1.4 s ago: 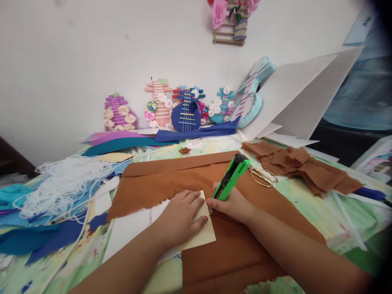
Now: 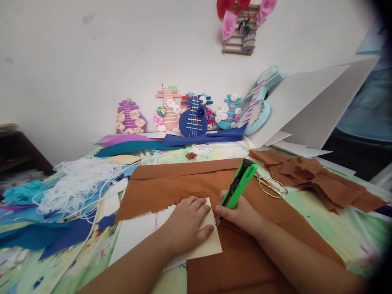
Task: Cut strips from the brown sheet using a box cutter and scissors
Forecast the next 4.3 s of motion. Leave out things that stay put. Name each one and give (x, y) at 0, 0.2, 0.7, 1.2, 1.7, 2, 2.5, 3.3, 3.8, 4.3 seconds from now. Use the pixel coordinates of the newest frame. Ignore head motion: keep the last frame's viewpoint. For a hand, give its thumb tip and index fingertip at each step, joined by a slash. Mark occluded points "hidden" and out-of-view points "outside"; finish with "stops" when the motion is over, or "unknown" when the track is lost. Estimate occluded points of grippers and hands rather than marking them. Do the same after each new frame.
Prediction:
green box cutter: (238, 186) (237, 189) (235, 190) (237, 187) (237, 193) (235, 186) (236, 186) (235, 183) (233, 190) (238, 200)
right hand: (213, 208)/(226, 209) (211, 212)/(225, 212) (211, 216)/(225, 212) (213, 209)/(226, 209) (211, 216)/(223, 216) (213, 208)/(227, 211) (216, 212)/(225, 211) (215, 208)/(227, 209) (212, 214)/(220, 218) (212, 223)/(225, 223)

